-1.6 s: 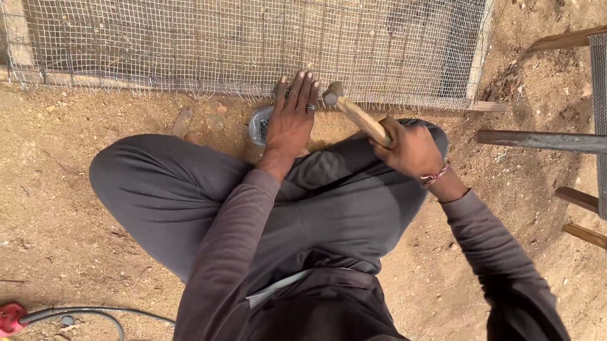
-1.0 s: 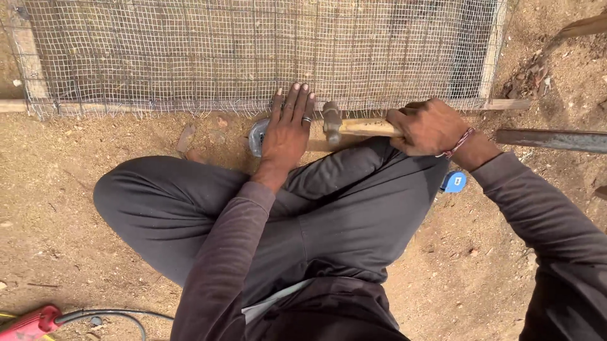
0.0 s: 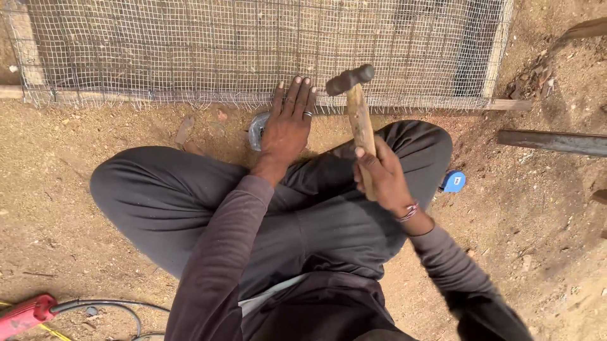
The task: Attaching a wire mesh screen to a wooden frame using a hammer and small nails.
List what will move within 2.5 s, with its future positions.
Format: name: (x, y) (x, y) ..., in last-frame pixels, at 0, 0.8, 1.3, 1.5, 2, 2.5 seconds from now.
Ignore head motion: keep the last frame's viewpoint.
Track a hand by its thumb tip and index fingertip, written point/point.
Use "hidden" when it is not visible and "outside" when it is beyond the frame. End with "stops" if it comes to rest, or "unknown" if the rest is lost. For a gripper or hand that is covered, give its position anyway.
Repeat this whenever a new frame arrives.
ball-peen hammer with wooden handle: (359, 118) (369, 126) (382, 117) (356, 117) (369, 119) (337, 165)
left hand: (302, 116)/(312, 89) (306, 115)/(313, 85) (303, 112)/(313, 84) (303, 111)/(312, 83) (304, 115)/(312, 86) (281, 165)/(272, 152)
right hand: (354, 153)/(352, 152) (348, 153)/(348, 149) (362, 149)/(362, 142) (340, 143)/(340, 149) (358, 137)/(351, 144) (346, 197)/(347, 167)

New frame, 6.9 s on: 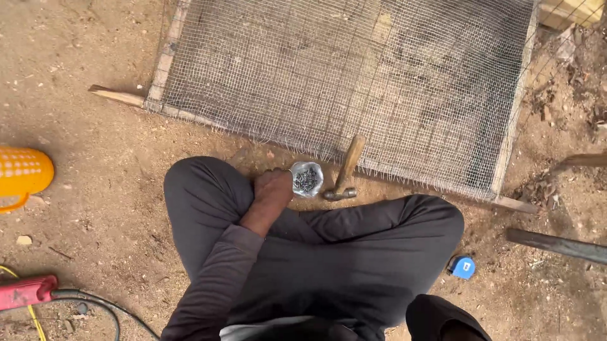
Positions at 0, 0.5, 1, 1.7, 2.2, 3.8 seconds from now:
ball-peen hammer with wooden handle: (348, 169) (348, 169) (341, 185) (346, 195) (347, 197) (341, 202)
left hand: (285, 188)/(285, 183) (292, 192)/(296, 188) (295, 189)/(299, 185) (301, 184)/(298, 174) (298, 172)/(295, 170) unknown
right hand: outside (352, 176)/(357, 165) (339, 178)/(346, 164) (346, 215)/(350, 194) (347, 213)/(353, 203) (339, 199)/(346, 192)

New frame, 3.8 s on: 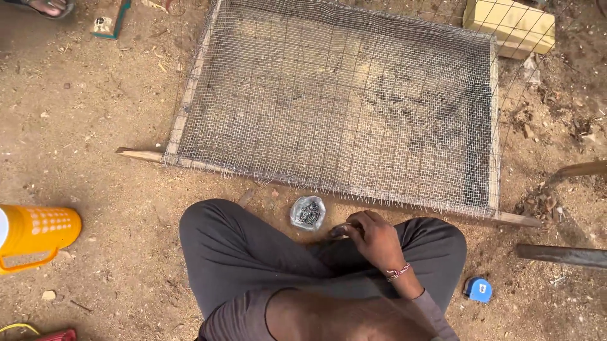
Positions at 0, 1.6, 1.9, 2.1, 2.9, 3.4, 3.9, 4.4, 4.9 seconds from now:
ball-peen hammer with wooden handle: (347, 230) (341, 229) (343, 230) (342, 227) (339, 237) (337, 235) (346, 241) (410, 223) (509, 195)
small metal nail: hidden hidden hidden hidden (292, 320) (295, 331) (297, 340) outside (293, 329)
right hand: (345, 228)/(350, 221) (347, 224)/(352, 218) (349, 223)/(353, 216) (349, 221)/(353, 215) (346, 234)/(349, 227) (340, 233)/(345, 228) (343, 248)/(346, 234) (347, 240)/(344, 236) (522, 228)/(530, 201)

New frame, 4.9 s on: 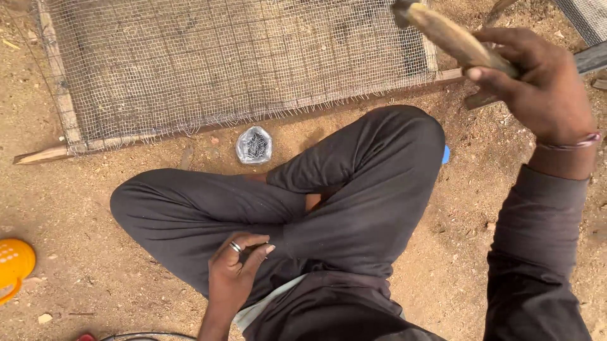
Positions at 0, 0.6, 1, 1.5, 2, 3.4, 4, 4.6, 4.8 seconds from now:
ball-peen hammer with wooden handle: (451, 40) (402, 173) (393, 184) stops
small metal nail: (267, 254) (282, 205) (279, 164) (284, 129) (288, 118) hidden hidden (347, 101) (346, 104)
left hand: (270, 248)/(266, 240) (278, 208)/(278, 201) (278, 165)/(277, 157) (282, 129)/(282, 123) (287, 120)/(286, 116) (351, 107)/(354, 104) (338, 99)/(340, 93) (345, 103)/(348, 99) (344, 105)/(346, 102)
right hand: (467, 77)/(473, 39) (407, 187)/(409, 182) (364, 116)/(370, 96) (359, 120)/(367, 100) (359, 118)/(365, 102) (371, 126)/(365, 98) (369, 127)/(366, 95) stops

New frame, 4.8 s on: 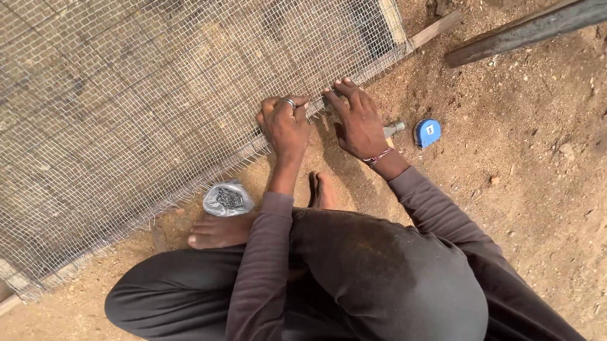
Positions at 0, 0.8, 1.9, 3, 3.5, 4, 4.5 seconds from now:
ball-peen hammer with wooden handle: (391, 136) (391, 136) (388, 148) (350, 111) (350, 100) (349, 108) (355, 106)
left hand: (306, 105)/(306, 102) (309, 111)/(309, 108) (304, 109)/(295, 100) (311, 107)/(303, 98) (315, 105)/(305, 96) (313, 105)/(305, 96) (303, 121)/(286, 94)
right hand: (339, 125)/(326, 89) (342, 124)/(334, 96) (367, 163)/(388, 147) (351, 146)/(359, 133) (351, 136)/(364, 123) stops

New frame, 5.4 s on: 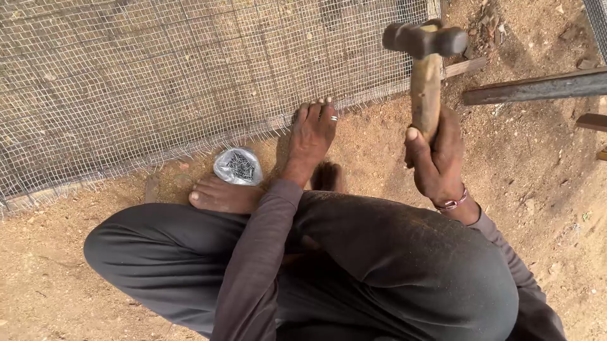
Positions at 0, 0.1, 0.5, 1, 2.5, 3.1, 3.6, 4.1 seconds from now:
ball-peen hammer with wooden handle: (426, 87) (425, 87) (438, 83) (428, 90) (388, 84) (370, 108) (386, 105) (367, 94)
left hand: (319, 125)/(328, 107) (320, 126)/(328, 105) (324, 123)/(331, 105) (323, 125)/(333, 106) (329, 123)/(322, 119) (329, 127)/(322, 127) (333, 125)/(321, 125) (330, 145)/(327, 126)
right hand: (413, 128)/(422, 105) (407, 127)/(415, 109) (424, 126)/(429, 106) (410, 132)/(415, 114) (391, 109)/(400, 93) (375, 135)/(385, 125) (380, 133)/(390, 127) (360, 125)/(369, 112)

